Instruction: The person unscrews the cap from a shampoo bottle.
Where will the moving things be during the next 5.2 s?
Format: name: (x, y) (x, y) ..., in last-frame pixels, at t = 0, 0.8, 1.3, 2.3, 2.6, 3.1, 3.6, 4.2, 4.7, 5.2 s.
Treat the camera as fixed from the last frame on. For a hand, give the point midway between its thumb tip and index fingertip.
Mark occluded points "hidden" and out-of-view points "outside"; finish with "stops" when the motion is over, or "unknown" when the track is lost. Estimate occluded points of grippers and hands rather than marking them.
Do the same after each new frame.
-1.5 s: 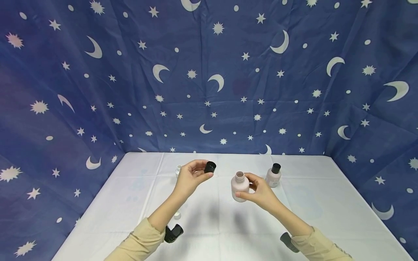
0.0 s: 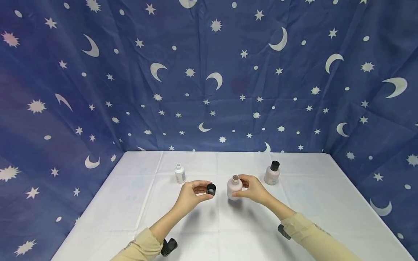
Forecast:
pale pink shampoo bottle: (234, 188) (228, 181) (226, 173) stops
black bottle cap: (211, 189) (219, 200) (224, 204) (223, 204) (224, 208) stops
left hand: (212, 191) (220, 201) (224, 204) (224, 205) (225, 208) (226, 210) (226, 211) (226, 212) (226, 212) (222, 212)
right hand: (232, 187) (226, 178) (225, 172) (223, 172) (223, 172) (223, 172) (224, 172) (223, 172) (224, 171) (229, 174)

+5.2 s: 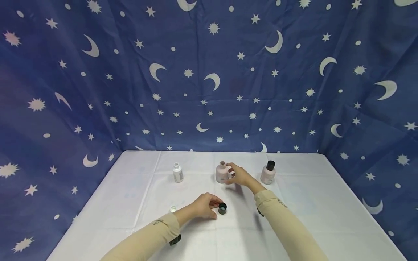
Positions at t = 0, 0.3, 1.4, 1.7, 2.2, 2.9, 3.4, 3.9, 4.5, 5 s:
left hand: (219, 210) (217, 203) (230, 186) (239, 181) (252, 175) (265, 164) (273, 161) (271, 168) (271, 169) (266, 163)
right hand: (226, 174) (230, 180) (250, 184) (257, 184) (268, 184) (280, 180) (278, 174) (271, 175) (270, 173) (267, 172)

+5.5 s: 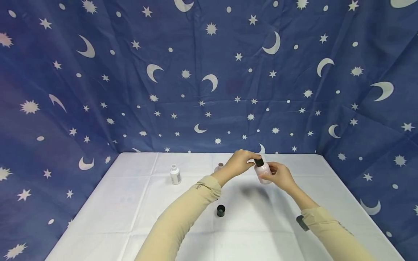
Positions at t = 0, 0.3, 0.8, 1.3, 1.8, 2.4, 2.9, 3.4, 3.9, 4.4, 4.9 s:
pale pink shampoo bottle: (263, 173) (258, 176) (250, 179) (239, 197) (231, 201) (230, 188) (229, 187) (232, 185) (231, 187) (228, 183) (228, 180)
black bottle cap: (259, 162) (251, 164) (244, 166) (229, 186) (221, 190) (221, 173) (221, 173) (224, 169) (222, 173) (221, 169) (219, 166)
left hand: (257, 161) (250, 162) (242, 165) (227, 185) (221, 190) (222, 172) (220, 171) (225, 165) (226, 169) (224, 168) (223, 165)
right hand: (261, 170) (255, 172) (247, 175) (235, 194) (227, 197) (226, 185) (226, 182) (226, 180) (227, 184) (224, 175) (225, 175)

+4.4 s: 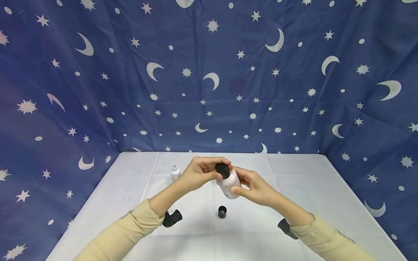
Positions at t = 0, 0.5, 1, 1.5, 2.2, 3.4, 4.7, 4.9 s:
left hand: (226, 169) (224, 167) (222, 170) (220, 171) (221, 171) (222, 171) (218, 177) (219, 175)
right hand: (226, 177) (226, 176) (225, 183) (224, 184) (224, 182) (223, 183) (225, 188) (225, 186)

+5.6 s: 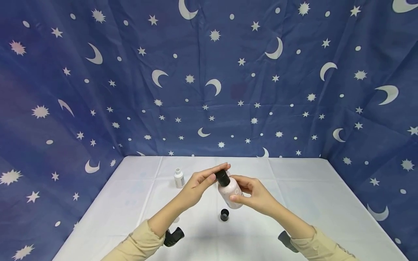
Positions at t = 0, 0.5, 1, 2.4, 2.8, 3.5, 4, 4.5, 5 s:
left hand: (222, 170) (223, 173) (223, 178) (217, 172) (219, 174) (216, 178) (216, 168) (222, 175) (219, 182)

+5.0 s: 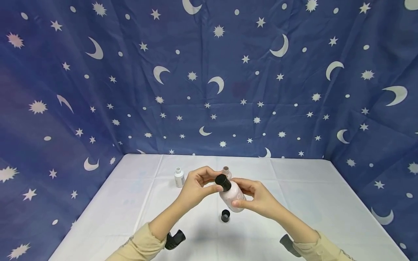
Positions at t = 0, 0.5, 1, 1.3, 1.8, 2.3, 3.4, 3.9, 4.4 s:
left hand: (222, 183) (227, 175) (221, 169) (223, 175) (222, 180) (221, 169) (223, 177) stops

